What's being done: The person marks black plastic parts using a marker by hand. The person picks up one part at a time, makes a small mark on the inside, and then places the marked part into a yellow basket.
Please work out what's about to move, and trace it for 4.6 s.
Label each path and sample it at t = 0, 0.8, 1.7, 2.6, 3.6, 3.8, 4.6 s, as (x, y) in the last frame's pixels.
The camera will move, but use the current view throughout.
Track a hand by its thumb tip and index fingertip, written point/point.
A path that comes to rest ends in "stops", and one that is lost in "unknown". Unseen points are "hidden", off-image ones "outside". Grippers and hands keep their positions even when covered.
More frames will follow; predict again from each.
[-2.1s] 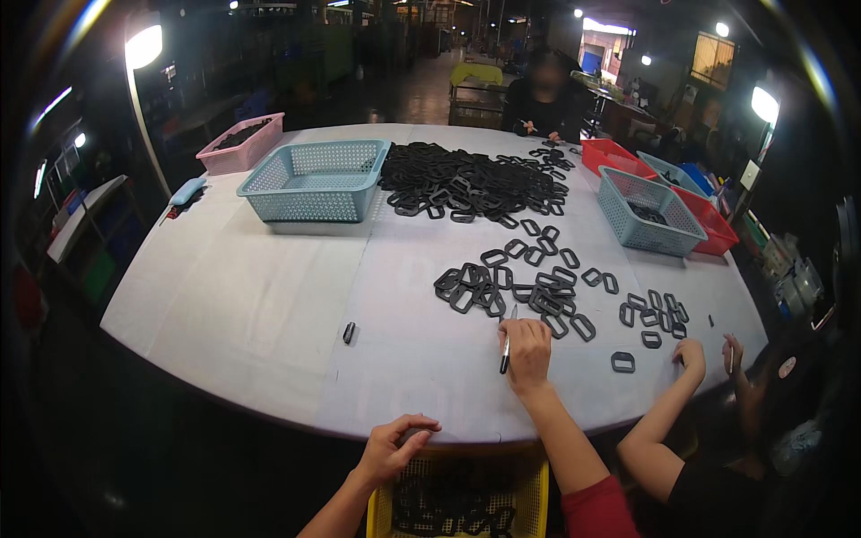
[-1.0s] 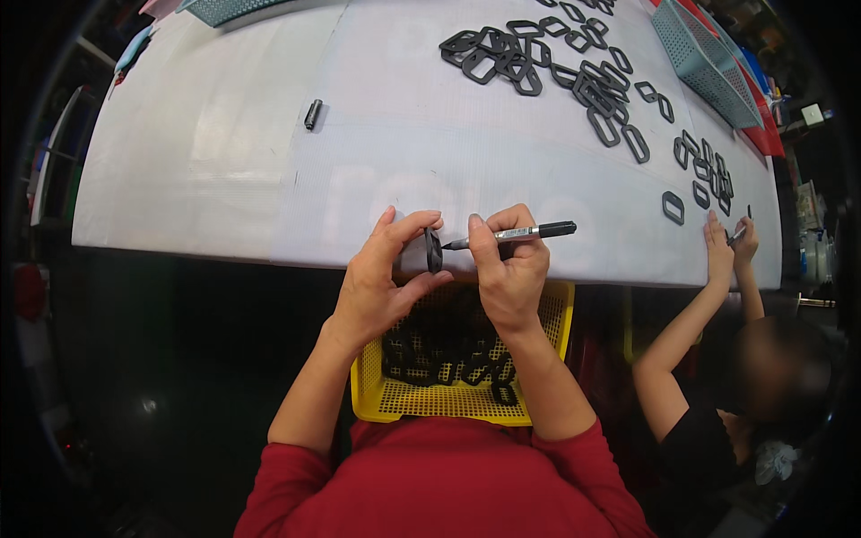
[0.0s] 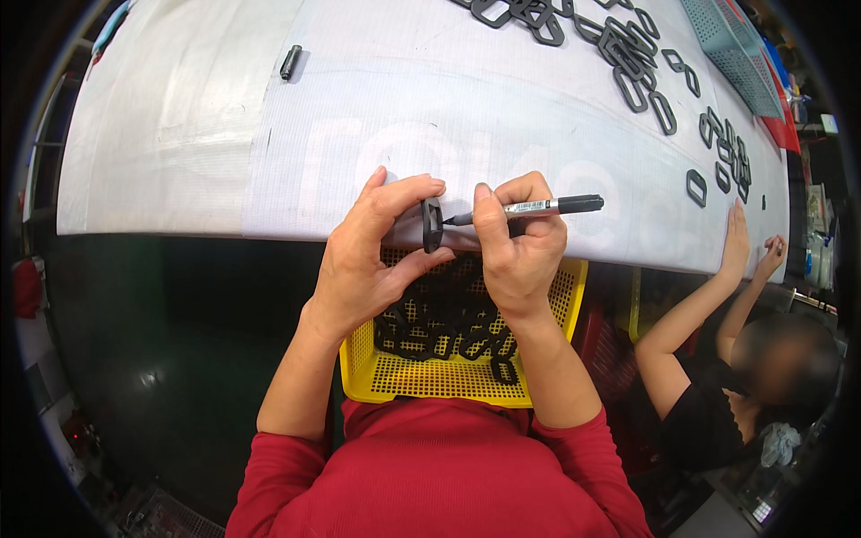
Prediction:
black and silver marker: (539, 204) (563, 193) (515, 214) (510, 216) (547, 206) (540, 208) (517, 208)
black plastic buckle part: (438, 213) (453, 196) (409, 225) (414, 227) (426, 212) (418, 216) (423, 220)

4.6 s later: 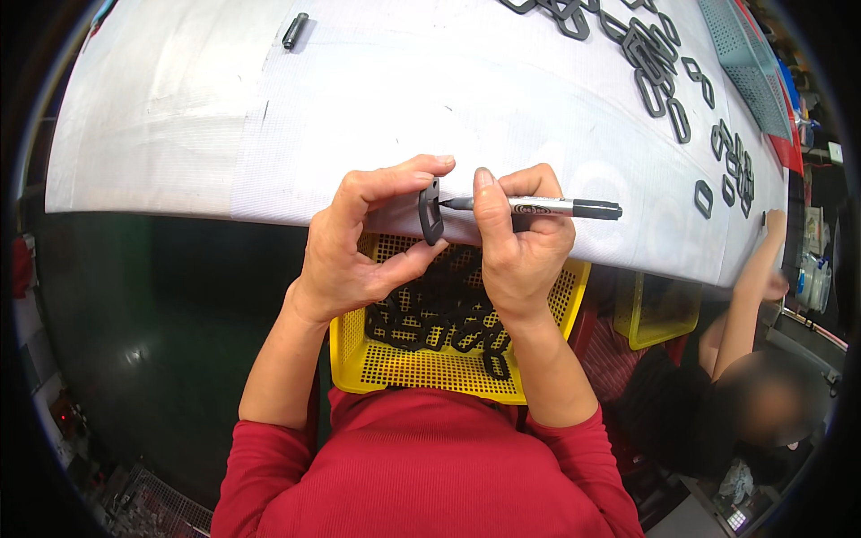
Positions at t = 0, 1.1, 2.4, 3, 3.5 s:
black and silver marker: (533, 206) (586, 196) (534, 203) (533, 202) (571, 48)
black plastic buckle part: (430, 211) (478, 190) (426, 206) (427, 206) hidden
left hand: (434, 242)/(421, 180) (422, 221)/(435, 124) (448, 246)/(413, 167) (448, 247)/(414, 168) (427, 277)/(440, 241)
right hand: (482, 177)/(492, 203) (513, 182)/(540, 165) (480, 170)/(494, 200) (482, 170)/(500, 199) (543, 20)/(546, 7)

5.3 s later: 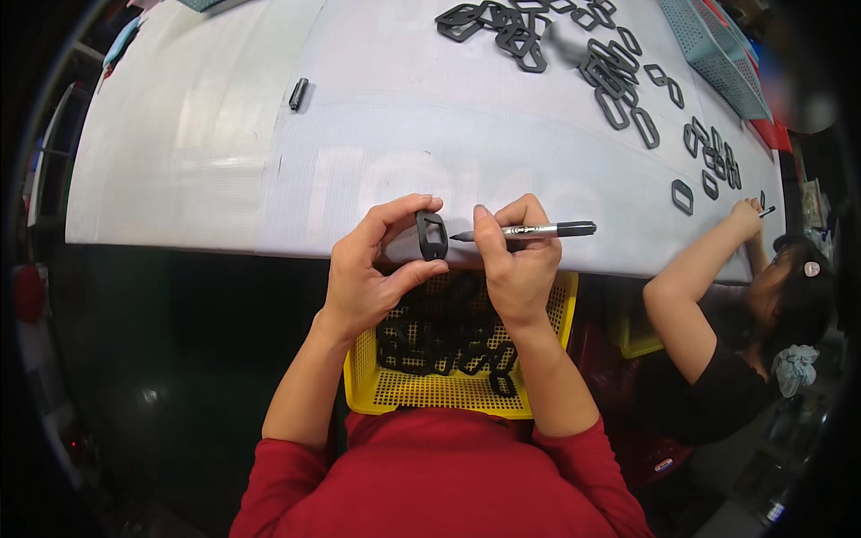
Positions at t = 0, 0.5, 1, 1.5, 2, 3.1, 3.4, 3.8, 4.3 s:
black and silver marker: (526, 231) (522, 233) (521, 236) (534, 216) (536, 218) (507, 231) (529, 229) (519, 222) (514, 236)
left hand: (443, 270)/(426, 202) (447, 272)/(426, 203) (445, 272)/(424, 203) (417, 244)/(431, 164) (432, 267)/(404, 188) (434, 269)/(407, 208) (438, 265)/(421, 201) (461, 279)/(415, 179) (439, 275)/(418, 212)
right hand: (476, 213)/(495, 237) (472, 214)/(494, 239) (476, 215)/(495, 235) (469, 224)/(473, 193) (483, 195)/(483, 177) (457, 210)/(478, 232) (480, 201)/(493, 209) (468, 207)/(471, 194) (458, 215)/(477, 234)

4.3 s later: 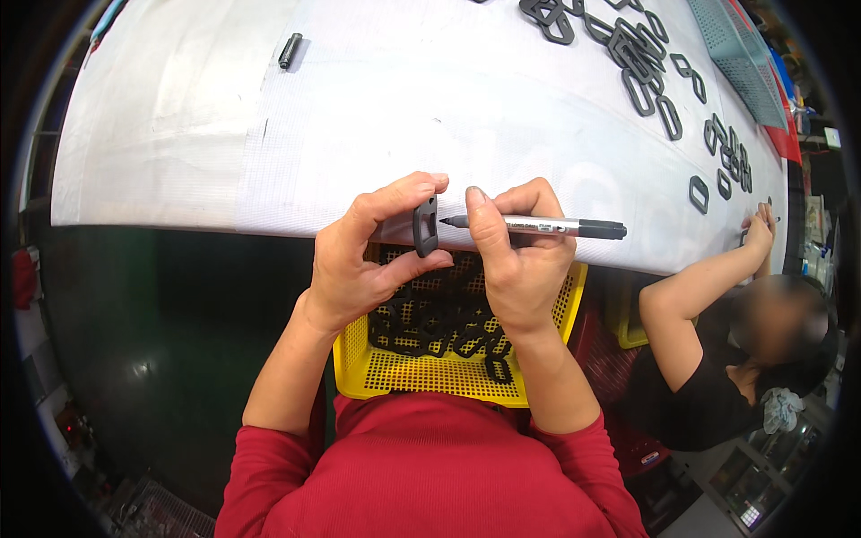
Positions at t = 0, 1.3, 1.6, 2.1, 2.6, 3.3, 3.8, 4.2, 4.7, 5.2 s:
black and silver marker: (534, 225) (538, 237) (553, 192) (541, 212) (525, 215) (578, 192) outside (497, 128) (509, 234) (553, 224)
black plastic buckle part: (425, 226) (439, 243) (454, 192) (420, 222) (425, 222) (429, 251) hidden hidden hidden hidden
black plastic buckle part: hidden hidden hidden hidden hidden hidden outside (443, 100) (444, 201) (433, 219)
left hand: (444, 260)/(426, 190) (431, 276)/(433, 158) (444, 256)/(400, 128) (444, 262)/(414, 183) (447, 262)/(418, 184) (444, 301)/(433, 219) (439, 246)/(453, 230) (428, 203)/(399, 122) (455, 238)/(437, 148) (446, 254)/(432, 188)
right hand: (472, 195)/(492, 218) (459, 235)/(457, 204) (495, 181)/(499, 154) (482, 188)/(497, 207) (464, 191)/(486, 218) (547, 150)/(543, 143) outside (449, 135)/(458, 104) (457, 232)/(462, 198) (501, 192)/(511, 209)

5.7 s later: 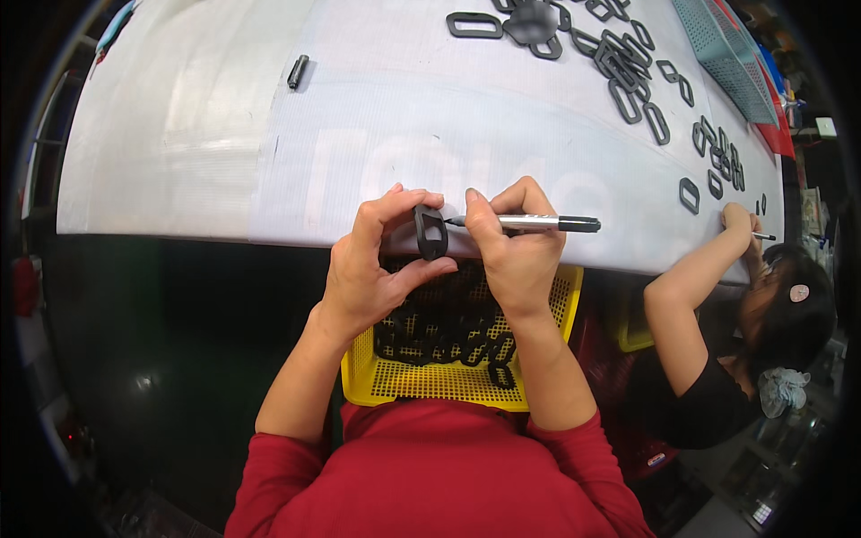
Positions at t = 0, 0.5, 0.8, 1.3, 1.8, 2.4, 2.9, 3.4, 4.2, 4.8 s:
black and silver marker: (525, 222) (525, 223) (538, 223) (568, 201) (541, 219) (522, 222) (522, 223) (544, 236) (526, 240) (517, 236)
black plastic buckle part: (430, 233) (432, 233) (431, 232) (473, 203) (425, 234) (427, 233) (427, 234) (453, 236) (422, 246) (425, 250)
left hand: (450, 264)/(419, 199) (452, 267)/(421, 200) (450, 266)/(426, 191) (426, 233)/(406, 131) (441, 265)/(419, 197) (441, 264)/(421, 198) (443, 266)/(421, 196) (451, 261)/(466, 192) (442, 276)/(433, 211) (446, 276)/(439, 213)
right hand: (469, 198)/(493, 222) (468, 198)/(493, 222) (482, 197)/(499, 211) (506, 192)/(511, 163) (489, 191)/(491, 198) (465, 198)/(490, 222) (464, 199)/(488, 222) (475, 222)/(488, 202) (464, 216)/(486, 241) (456, 216)/(478, 243)

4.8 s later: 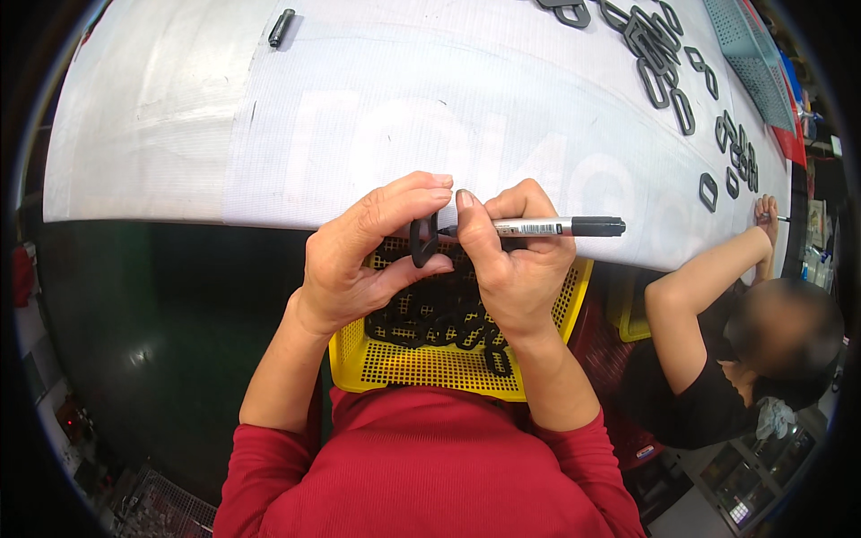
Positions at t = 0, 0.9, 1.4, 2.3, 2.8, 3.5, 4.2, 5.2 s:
black and silver marker: (533, 227) (581, 218) (584, 214) (534, 218) (566, 213) (538, 45) (516, 227) (534, 213)
black plastic buckle part: (424, 238) (462, 217) (427, 213) (422, 222) (425, 223) hidden hidden hidden
black plastic buckle part: outside outside outside outside outside (506, 14) (441, 181) (417, 215)
left hand: (447, 266)/(442, 197) (418, 236)/(424, 120) (449, 252)/(437, 164) (441, 253)/(430, 177) (442, 263)/(432, 180) (433, 230)/(447, 192) (444, 210)/(432, 138) (428, 250)/(410, 176)
right hand: (462, 199)/(486, 232) (501, 202)/(511, 168) (529, 168)/(523, 160) (467, 187)/(492, 217) (520, 175)/(534, 200) (524, 32)/(514, 23) (470, 219)/(472, 189) (476, 181)/(500, 213)

